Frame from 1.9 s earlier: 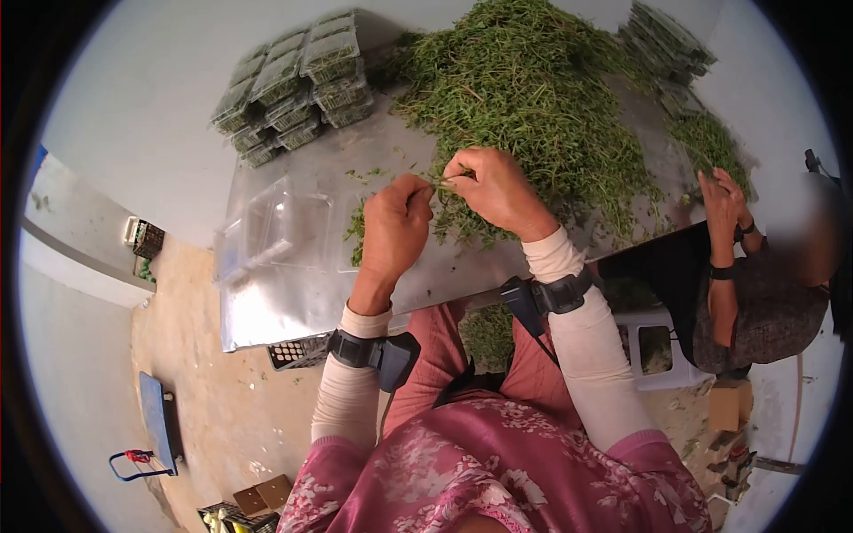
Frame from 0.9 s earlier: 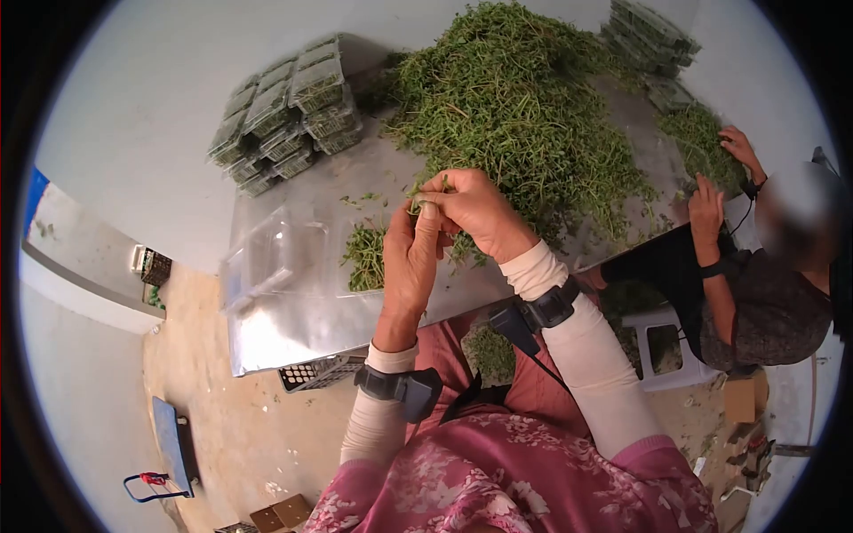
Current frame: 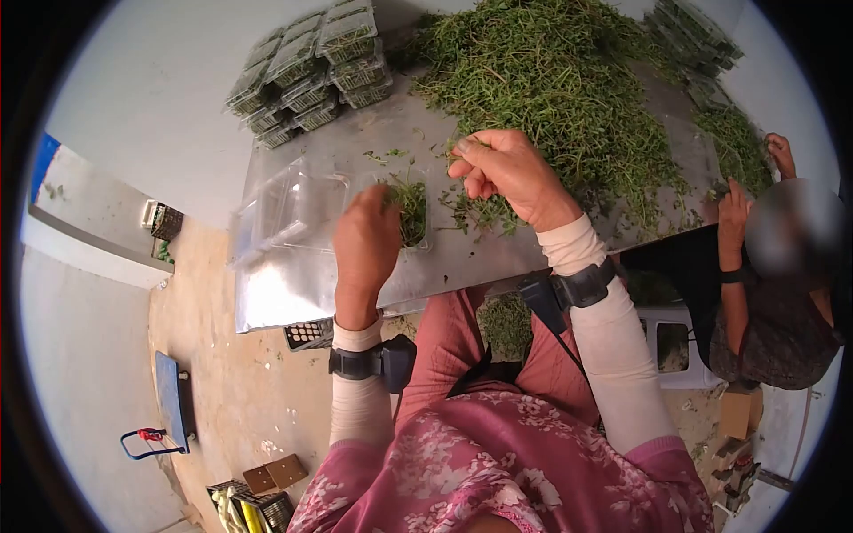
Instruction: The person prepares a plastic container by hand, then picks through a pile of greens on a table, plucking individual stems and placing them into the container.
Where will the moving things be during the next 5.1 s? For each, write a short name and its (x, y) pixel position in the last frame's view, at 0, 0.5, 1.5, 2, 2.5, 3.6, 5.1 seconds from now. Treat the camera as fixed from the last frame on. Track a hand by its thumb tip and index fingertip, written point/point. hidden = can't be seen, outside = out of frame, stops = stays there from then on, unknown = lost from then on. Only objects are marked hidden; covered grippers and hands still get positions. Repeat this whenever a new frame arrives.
left hand: (389, 204)/(381, 187) (406, 207)/(406, 194) (379, 202)/(381, 193) (402, 204)/(399, 197) (417, 220)/(412, 206) (408, 213)/(404, 208) (416, 215)/(404, 210)
right hand: (462, 143)/(454, 156) (460, 153)/(449, 153) (464, 130)/(461, 119) (484, 132)/(482, 127) (414, 230)/(418, 227) (411, 249)/(416, 234) (412, 245)/(415, 240)

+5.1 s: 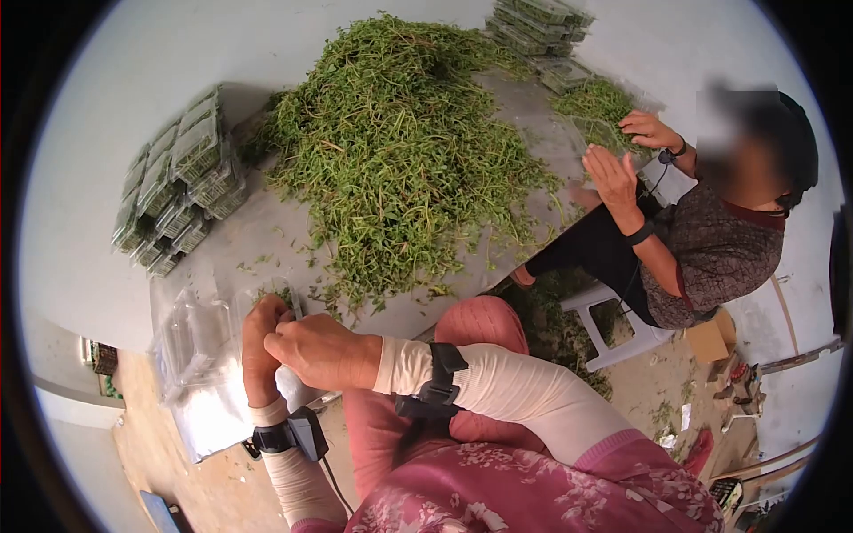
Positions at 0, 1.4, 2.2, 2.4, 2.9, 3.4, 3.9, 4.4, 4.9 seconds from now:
left hand: (291, 320)/(279, 319) (296, 317)/(283, 313) (273, 310)/(273, 308) (276, 311)/(275, 309) (373, 312)/(369, 297) (361, 310)/(346, 294) (355, 292)/(331, 265) (341, 318)/(327, 300) (358, 315)/(341, 315)
right hand: (289, 356)/(290, 351) (299, 344)/(300, 339) (321, 266)/(325, 262) (351, 191)/(367, 193) (372, 208)/(383, 205) (367, 228)/(375, 220) (346, 240)/(355, 230) (341, 249)/(351, 245) (346, 255)/(367, 248)

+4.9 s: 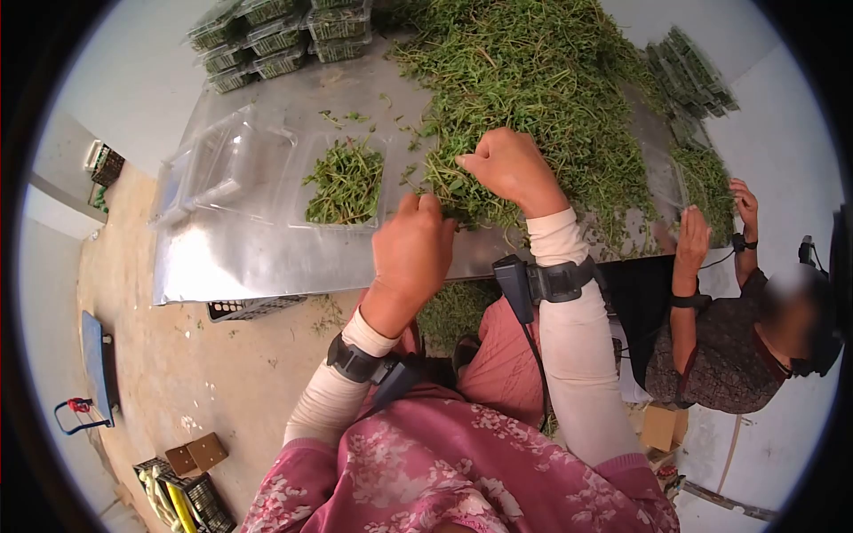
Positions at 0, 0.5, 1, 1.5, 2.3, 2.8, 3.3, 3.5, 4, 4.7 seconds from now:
small bunch of green stems: hidden (446, 176) (434, 192) (448, 176) (418, 140) (347, 166) (361, 169) hidden hidden hidden
left hand: (449, 223)/(432, 215) (445, 197)/(438, 178) (433, 196)/(420, 180) (450, 174)/(442, 168) (419, 133)/(423, 131) (323, 158)/(313, 143) (346, 166)/(352, 151) (342, 178)/(349, 176) (337, 176)/(344, 167) (449, 205)/(438, 194)
right hand: (467, 159)/(491, 165) (467, 166)/(463, 165) (497, 147)/(494, 151) (460, 162)/(464, 169) (486, 116)/(481, 113) (476, 124)/(472, 129) (474, 127)/(473, 128) (473, 129)/(473, 126) (475, 166)/(492, 169) (495, 167)/(500, 161)

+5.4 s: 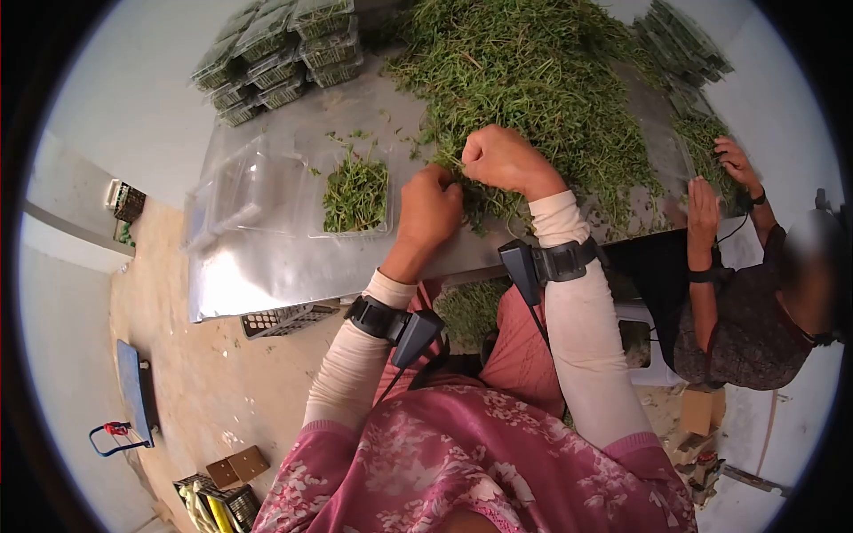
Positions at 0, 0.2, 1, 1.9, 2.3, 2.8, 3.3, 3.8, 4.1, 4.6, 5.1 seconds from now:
small bunch of green stems: (460, 179) (462, 177) (458, 193) (457, 192) (457, 179) (418, 135) (358, 169) (360, 170) hidden hidden hidden
left hand: (454, 184)/(446, 179) (449, 179)/(443, 178) (452, 181)/(454, 179) (446, 191)/(430, 176) (455, 170)/(448, 162) (421, 131)/(420, 135) (346, 176)/(339, 164) (350, 182)/(340, 157) (364, 202)/(362, 183) (359, 196)/(361, 170) (370, 175)/(360, 168)
right hand: (472, 170)/(474, 167) (470, 171)/(472, 169) (468, 182)/(453, 182) (470, 169)/(468, 164) (463, 163)/(448, 161) (468, 123)/(460, 117) (459, 132)/(453, 131) (455, 135)/(453, 138) (454, 136)/(453, 137) stops

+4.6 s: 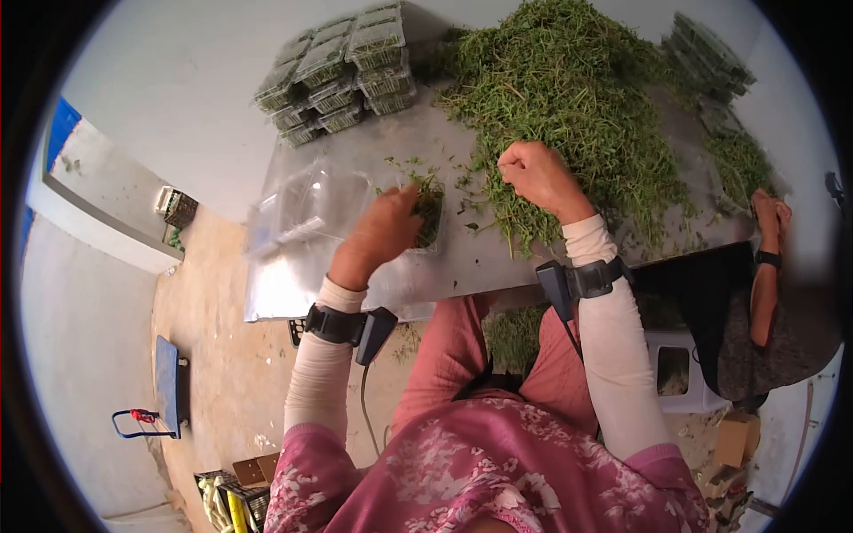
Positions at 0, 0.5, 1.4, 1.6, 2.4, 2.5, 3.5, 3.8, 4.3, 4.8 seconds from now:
left hand: (417, 215)/(419, 192) (426, 197)/(417, 190) (421, 233)/(412, 218) (422, 232)/(415, 212) (511, 179)/(481, 166) (511, 185)/(480, 166) (492, 191)/(484, 190) (488, 182)/(486, 178) (491, 173)/(473, 163) (498, 191)/(481, 182)
right hand: (505, 167)/(505, 168) (501, 169)/(503, 167) (501, 171)/(505, 169) (507, 169)/(510, 167) (538, 132)/(538, 131) (535, 131)/(535, 130) (534, 136)/(534, 136) (529, 143)/(530, 146) stops

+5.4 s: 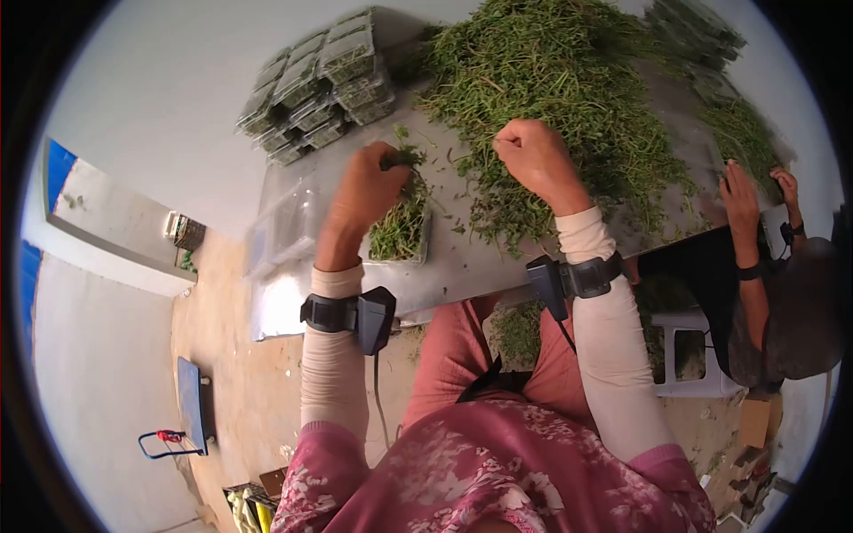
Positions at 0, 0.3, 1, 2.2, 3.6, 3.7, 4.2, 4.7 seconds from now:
small bunch of green stems: (404, 160) (364, 186) (392, 213) hidden hidden hidden hidden hidden
left hand: (401, 170)/(400, 165) (365, 197)/(356, 193) (379, 218)/(372, 206) (392, 228)/(382, 227) (382, 229)/(384, 229) (382, 222)/(383, 219) (385, 214)/(387, 211) (389, 217)/(391, 212)
right hand: (497, 144)/(502, 146) (494, 146)/(500, 147) (493, 150)/(499, 152) (489, 156)/(494, 156) (487, 162)/(492, 161) (487, 162)/(492, 162) (483, 164)/(488, 164) (492, 154)/(498, 154)

